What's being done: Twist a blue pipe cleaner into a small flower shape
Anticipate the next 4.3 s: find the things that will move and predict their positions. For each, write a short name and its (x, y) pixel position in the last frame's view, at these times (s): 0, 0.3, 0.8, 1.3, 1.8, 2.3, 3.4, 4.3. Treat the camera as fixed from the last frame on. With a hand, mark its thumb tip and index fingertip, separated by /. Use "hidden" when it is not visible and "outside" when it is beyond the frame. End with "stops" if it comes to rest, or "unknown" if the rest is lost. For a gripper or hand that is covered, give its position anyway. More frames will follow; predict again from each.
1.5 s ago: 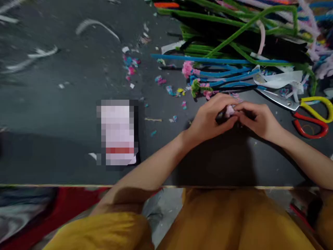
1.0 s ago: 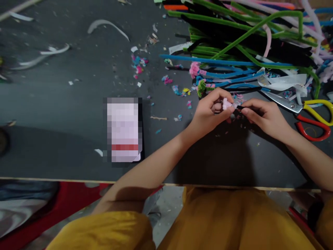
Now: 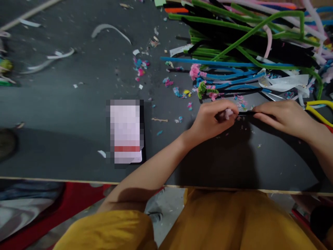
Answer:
black pipe cleaner with pale pink flower: (240, 113) (238, 111) (213, 78) (211, 80) stops
blue pipe cleaner: (227, 64) (227, 64) (227, 64) (226, 63) (202, 50) (203, 62) (249, 107) (247, 105)
long bent green pipe cleaner: (266, 21) (266, 21) (266, 21) (266, 21) (266, 21) (263, 13) (284, 50) (287, 69)
left hand: (234, 115)/(236, 117) (235, 112)/(234, 113) (213, 80)/(202, 69) (163, 65)/(163, 55) (168, 75)/(156, 38) (171, 86)/(150, 51) (213, 96)/(218, 93) (234, 106)/(234, 101)
right hand: (255, 117)/(251, 116) (259, 117)/(255, 118) (247, 81)/(240, 80) (249, 80)/(240, 76) (248, 82)/(237, 71) (256, 81)/(246, 53) (257, 85)/(245, 72) (252, 107)/(248, 106)

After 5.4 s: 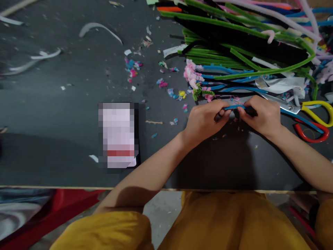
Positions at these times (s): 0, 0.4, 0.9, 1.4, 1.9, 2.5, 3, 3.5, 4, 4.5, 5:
blue pipe cleaner: (241, 106) (241, 107) (237, 113) (237, 110) stops
left hand: (228, 112)/(229, 108) (228, 117)/(233, 114) (230, 113)/(228, 121) (233, 107)/(225, 118) (235, 113)/(235, 104) (236, 110)/(232, 107) (236, 108)/(236, 105) (237, 109)/(236, 117) (239, 109)/(231, 117) (240, 105)/(231, 116) (237, 108)/(230, 116)
right hand: (239, 107)/(244, 111) (239, 107)/(245, 113) (238, 115)/(237, 119) (230, 122)/(235, 109) (238, 115)/(237, 110) (240, 113)/(238, 108) (241, 111)/(239, 108) (241, 110)/(239, 111) (241, 112)/(236, 110) (239, 114)/(238, 115) (236, 118)/(237, 121)

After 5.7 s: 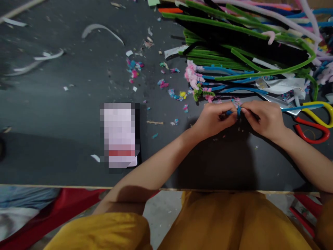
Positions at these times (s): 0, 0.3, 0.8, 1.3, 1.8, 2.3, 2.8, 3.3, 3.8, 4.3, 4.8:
blue pipe cleaner: (239, 110) (238, 111) (240, 108) (238, 107) (238, 107) (240, 108) (241, 109) (241, 111) (240, 109) (241, 119) (238, 119)
left hand: (235, 114)/(233, 121) (239, 110)/(232, 118) (242, 111)/(236, 113) (244, 111)/(235, 115) (241, 114)/(231, 123) (241, 111)/(230, 122) (247, 118)/(237, 124) (250, 121)/(237, 127) (247, 117)/(237, 122) (246, 112)/(234, 119) (245, 110)/(230, 120)
right hand: (243, 110)/(240, 111) (240, 116)/(241, 122) (244, 111)/(239, 109) (242, 111)/(243, 115) (241, 113)/(242, 117) (243, 112)/(245, 108) (247, 108)/(250, 111) (244, 110)/(253, 121) (243, 110)/(249, 119) (239, 111)/(242, 116) (241, 114)/(237, 107)

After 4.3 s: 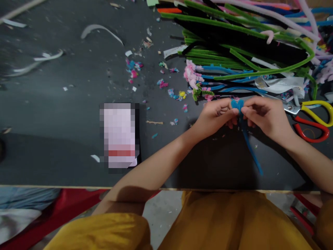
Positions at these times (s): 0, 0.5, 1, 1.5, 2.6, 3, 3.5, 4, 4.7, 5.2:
blue pipe cleaner: (241, 118) (237, 118) (234, 116) (237, 110) (238, 109) (240, 110) (238, 117) (236, 106) (237, 112) (236, 118)
left hand: (246, 112)/(234, 118) (244, 110)/(230, 119) (241, 109)/(232, 116) (246, 111)/(234, 116) (245, 109)/(230, 117) (241, 114)/(232, 122) (249, 118)/(237, 126) (240, 109)/(228, 117) (248, 112)/(236, 119) (240, 103)/(229, 116)
right hand: (239, 110)/(241, 115) (240, 114)/(237, 107) (241, 115)/(239, 111) (241, 111)/(240, 109) (239, 114)/(238, 111) (238, 114)/(239, 115) (246, 122)/(236, 125) (240, 105)/(244, 112) (245, 107)/(243, 112) (235, 115)/(242, 119)

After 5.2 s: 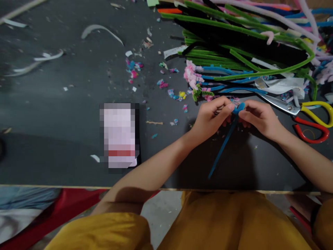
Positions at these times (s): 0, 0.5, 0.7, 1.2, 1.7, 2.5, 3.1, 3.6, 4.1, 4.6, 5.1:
blue pipe cleaner: (236, 118) (239, 117) (241, 116) (238, 115) (233, 108) (232, 109) (236, 110) (238, 111) (237, 111) (237, 114) (234, 113)
left hand: (240, 104)/(229, 116) (239, 105)/(229, 117) (240, 107)/(231, 118) (237, 104)/(233, 111) (237, 107)/(227, 115) (232, 109)/(224, 117) (237, 114)/(228, 122) (240, 119)/(230, 128) (243, 115)/(231, 126) (242, 111)/(229, 122) (241, 107)/(230, 121)
right hand: (235, 116)/(242, 119) (235, 113)/(245, 119) (239, 110)/(247, 118) (234, 116)/(236, 121) (235, 119)/(234, 122) (238, 120)/(228, 116) (243, 110)/(246, 109) (243, 113)/(241, 117) (242, 115)/(239, 118) (237, 113)/(235, 109) (240, 115)/(239, 111)

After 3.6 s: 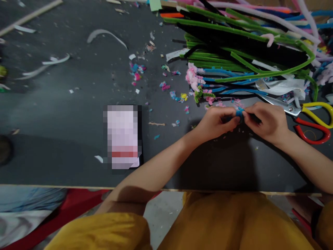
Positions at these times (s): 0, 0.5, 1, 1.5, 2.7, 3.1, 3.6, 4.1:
blue pipe cleaner: (239, 112) (238, 112) (238, 115) (235, 114) (238, 109) (241, 112) (235, 123) (237, 108)
left hand: (241, 119)/(231, 129) (244, 116)/(232, 127) (243, 112)/(230, 123) (242, 108)/(231, 122) (244, 111)/(232, 119) (238, 116)/(231, 123) (245, 121)/(237, 128) (241, 111)/(231, 119)
right hand: (244, 113)/(242, 118) (243, 115)/(240, 118) (238, 114)/(236, 110) (241, 116)/(240, 112) (238, 115)/(239, 113) (240, 116)/(240, 116) (244, 126)/(236, 128) (240, 108)/(243, 112)

